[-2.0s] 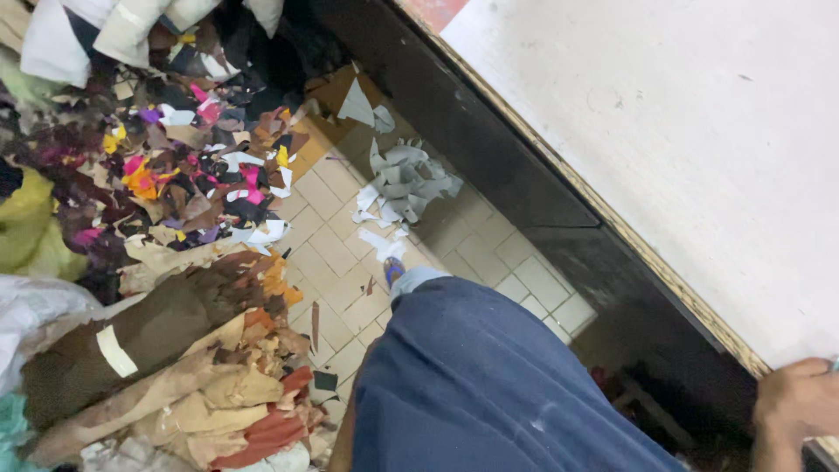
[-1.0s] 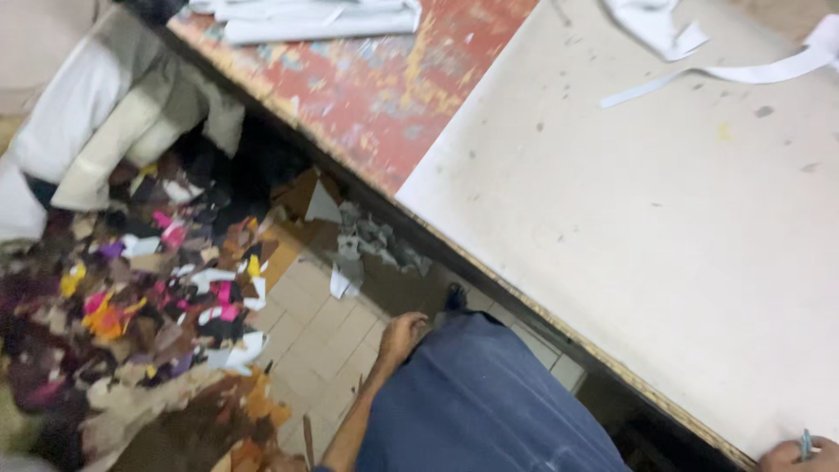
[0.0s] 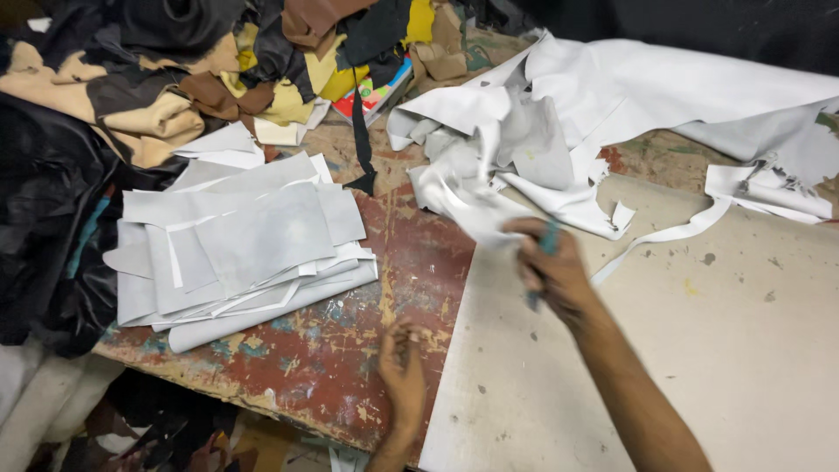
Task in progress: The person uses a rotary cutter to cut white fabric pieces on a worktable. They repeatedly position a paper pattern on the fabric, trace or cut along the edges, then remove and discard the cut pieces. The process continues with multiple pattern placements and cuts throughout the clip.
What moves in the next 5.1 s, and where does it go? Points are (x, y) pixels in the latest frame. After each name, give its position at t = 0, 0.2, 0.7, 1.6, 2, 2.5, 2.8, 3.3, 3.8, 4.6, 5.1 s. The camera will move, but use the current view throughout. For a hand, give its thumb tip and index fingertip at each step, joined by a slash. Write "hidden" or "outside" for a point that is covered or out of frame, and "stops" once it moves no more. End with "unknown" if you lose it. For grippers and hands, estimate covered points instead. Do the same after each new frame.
teal-handled cutter: (543, 256) (833, 376) outside outside outside (817, 464) outside (794, 469) (762, 429) outside outside
white leather piece with curved cutouts and a small hole: (459, 164) (543, 178) (628, 234) (642, 285) (620, 268) (598, 260) (615, 265) (585, 258) stops
left hand: (416, 334)/(413, 318) (415, 330)/(402, 310) (666, 418)/(676, 384) (690, 401)/(655, 402) (668, 388)/(647, 374) (664, 370)/(652, 339) outside (670, 383)/(682, 346) (664, 379)/(684, 343) (681, 382)/(693, 350) (683, 382)/(694, 350)
right hand: (529, 243)/(513, 235) (791, 361)/(764, 345) outside outside outside (813, 463)/(829, 465) outside (760, 440)/(769, 434) (709, 398)/(705, 384) (734, 469)/(735, 463) outside/(714, 451)

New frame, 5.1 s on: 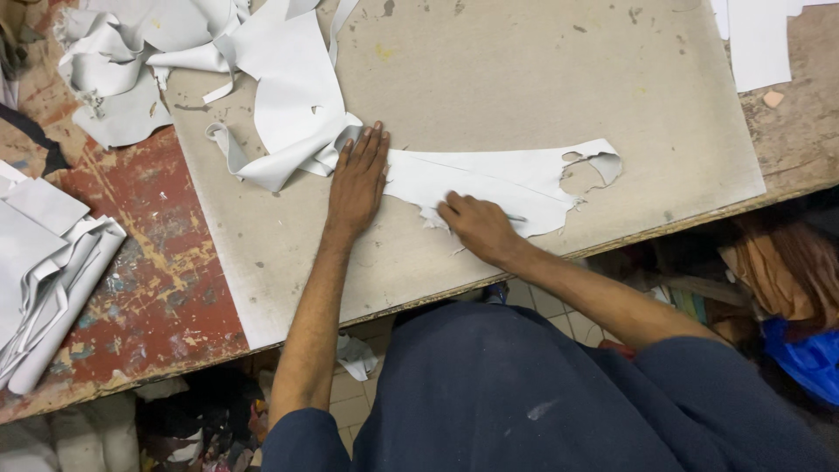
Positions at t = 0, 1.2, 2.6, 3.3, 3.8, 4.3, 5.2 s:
teal-handled cutter: (506, 215) (477, 120) (706, 49) (550, 198) (453, 224) (577, 166) (552, 186)
white leather piece with curved cutouts and a small hole: (296, 98) (296, 98) (268, 79) (376, 149) outside outside outside
white leather piece with frayed edges: (118, 59) (118, 59) (118, 59) (118, 59) (118, 59) (118, 59) outside
trimmed white leather panel: hidden hidden (747, 5) (774, 9) stops
long pointed white leather scrap: hidden hidden (511, 129) (516, 190) (443, 224) (549, 147) (580, 126)
left hand: (387, 166)/(387, 132) (378, 165)/(376, 131) (396, 191)/(397, 192) (378, 216)/(360, 202) outside outside outside
right hand: (458, 219)/(447, 205) (439, 167)/(432, 164) (681, 68)/(713, 31) (554, 207)/(544, 200) (449, 234)/(452, 205) (561, 167)/(579, 151) (526, 189)/(541, 176)

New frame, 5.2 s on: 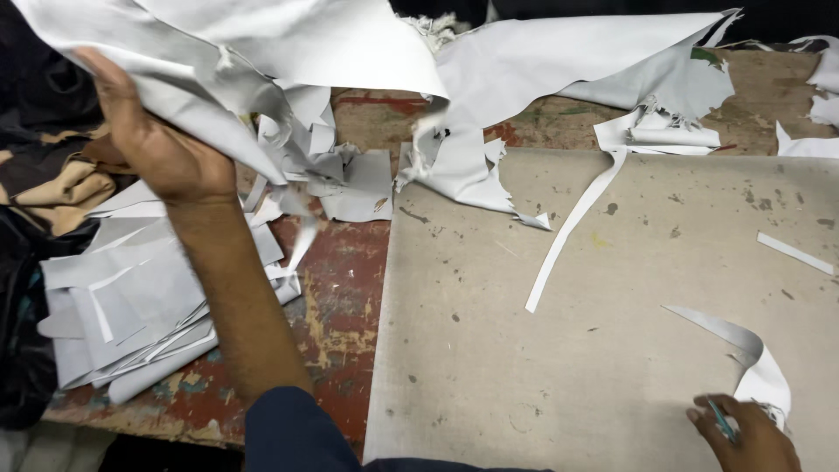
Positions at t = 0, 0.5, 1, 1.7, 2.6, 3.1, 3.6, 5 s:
teal-handled cutter: (722, 420) (751, 432) (782, 447) outside (727, 400) outside (731, 409) (694, 388)
white leather piece with frayed edges: (249, 66) (572, 332) (667, 376) (641, 353) (665, 388) (688, 389) (700, 366) (689, 331)
long pointed white leather scrap: (759, 370) (753, 348) (753, 348) outside outside stops
left hand: (97, 62)/(135, 42) (485, 292)/(527, 273) (597, 370)/(599, 331) (502, 274)/(493, 269) (522, 405)/(491, 415) (634, 300)/(617, 286) (602, 281)/(600, 249) (559, 307)/(533, 300)
right hand: (691, 411)/(705, 402) (626, 404)/(605, 344) (757, 443)/(764, 438) outside (712, 397)/(725, 394) outside/(663, 469) (712, 409)/(720, 408) (703, 405)/(693, 387)

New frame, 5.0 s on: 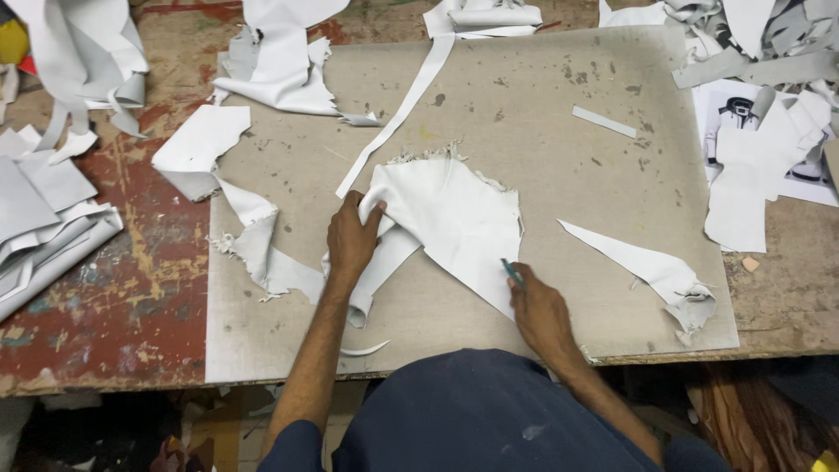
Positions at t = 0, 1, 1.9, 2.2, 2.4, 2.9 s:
teal-handled cutter: (513, 273) (457, 180) (465, 219) (468, 233) (470, 243) (425, 201)
white leather piece with frayed edges: (448, 220) (414, 197) stops
small ragged white leather trimming: hidden hidden (493, 226) (524, 209) stops
left hand: (385, 212)/(367, 208) (440, 164)/(436, 159) (441, 165)/(436, 151) (421, 176)/(407, 161) (414, 169)/(404, 165) (413, 169)/(405, 168)
right hand: (515, 286)/(514, 272) (466, 197)/(468, 198) (545, 351)/(555, 354) (540, 236)/(549, 238) (483, 260)/(490, 252) (431, 216)/(435, 221)

